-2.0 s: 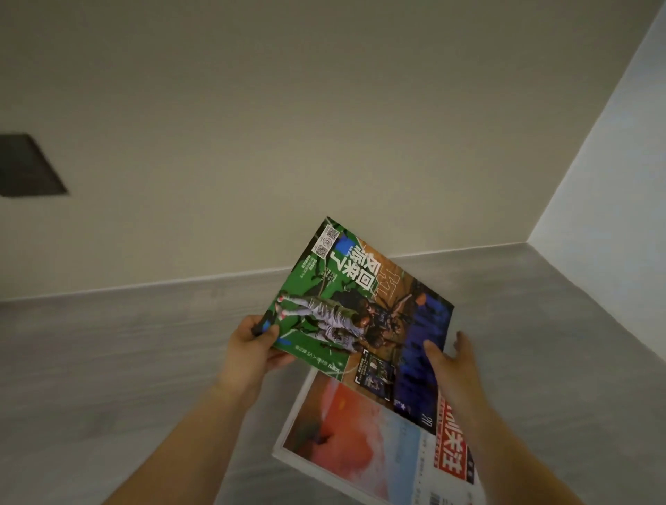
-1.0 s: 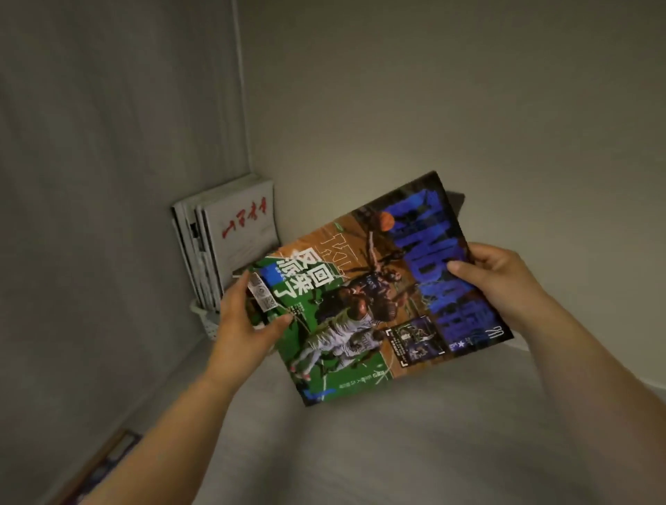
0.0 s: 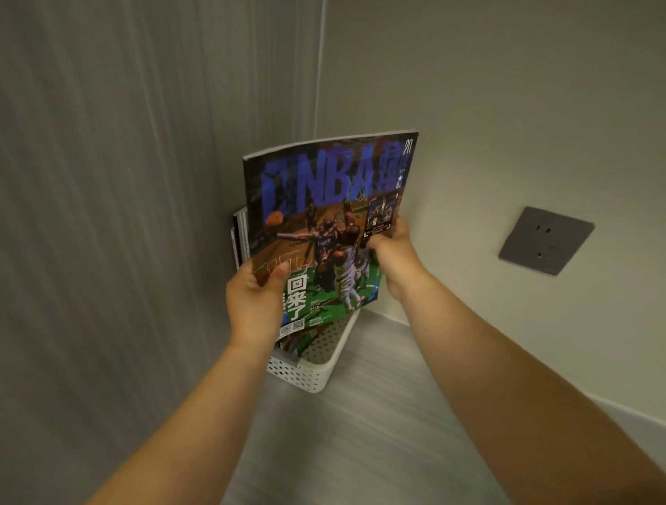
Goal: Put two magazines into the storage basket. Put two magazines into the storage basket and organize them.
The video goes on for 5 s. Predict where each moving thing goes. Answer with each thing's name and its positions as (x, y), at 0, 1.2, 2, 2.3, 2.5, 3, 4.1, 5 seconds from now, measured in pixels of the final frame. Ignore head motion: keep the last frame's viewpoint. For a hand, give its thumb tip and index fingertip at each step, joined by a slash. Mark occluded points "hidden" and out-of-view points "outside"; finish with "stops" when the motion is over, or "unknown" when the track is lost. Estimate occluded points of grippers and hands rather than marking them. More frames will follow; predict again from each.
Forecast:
NBA basketball magazine: (327, 229) (305, 259) (309, 263) (302, 267) stops
white Special Focus magazine with red cover picture: outside outside outside outside outside outside outside (435, 376)
left hand: (287, 258)/(287, 249) (294, 301)/(286, 281) (290, 310)/(281, 334) (362, 360)/(363, 379) (472, 486)/(489, 504) outside outside (364, 460)/(392, 441)
right hand: (361, 242)/(374, 215) (308, 288)/(316, 255) (304, 302)/(309, 276) (379, 335)/(366, 311) (511, 416)/(493, 385) outside outside (480, 419)/(471, 395)

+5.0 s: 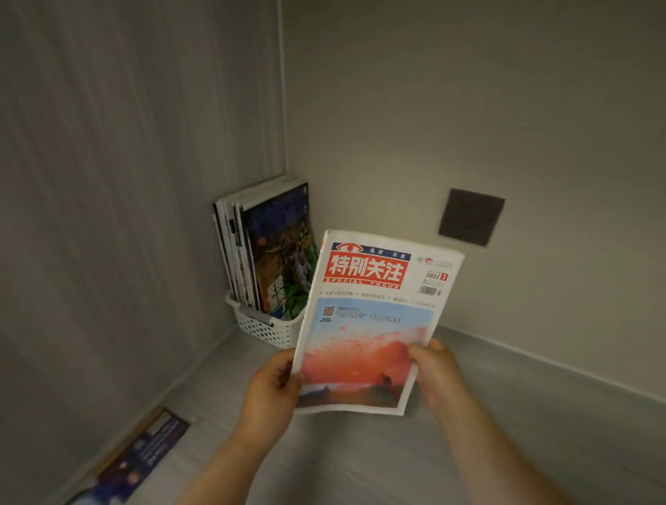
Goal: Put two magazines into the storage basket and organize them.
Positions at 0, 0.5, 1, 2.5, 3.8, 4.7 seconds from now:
NBA basketball magazine: (281, 250) (281, 250) (281, 250) (281, 250) (120, 314) (132, 317)
white Special Focus magazine with red cover picture: (373, 325) (296, 223) (284, 245) (296, 266) (168, 391) (162, 398)
white perforated storage basket: (271, 325) (271, 325) (271, 325) (284, 312) (149, 493) outside
left hand: (299, 370)/(316, 353) (264, 268)/(268, 264) (274, 297)/(270, 304) (268, 306)/(269, 312) outside outside
right hand: (402, 353)/(394, 333) (330, 216)/(325, 209) (286, 252)/(293, 239) (307, 269)/(317, 253) (201, 361)/(210, 358) (218, 391)/(228, 353)

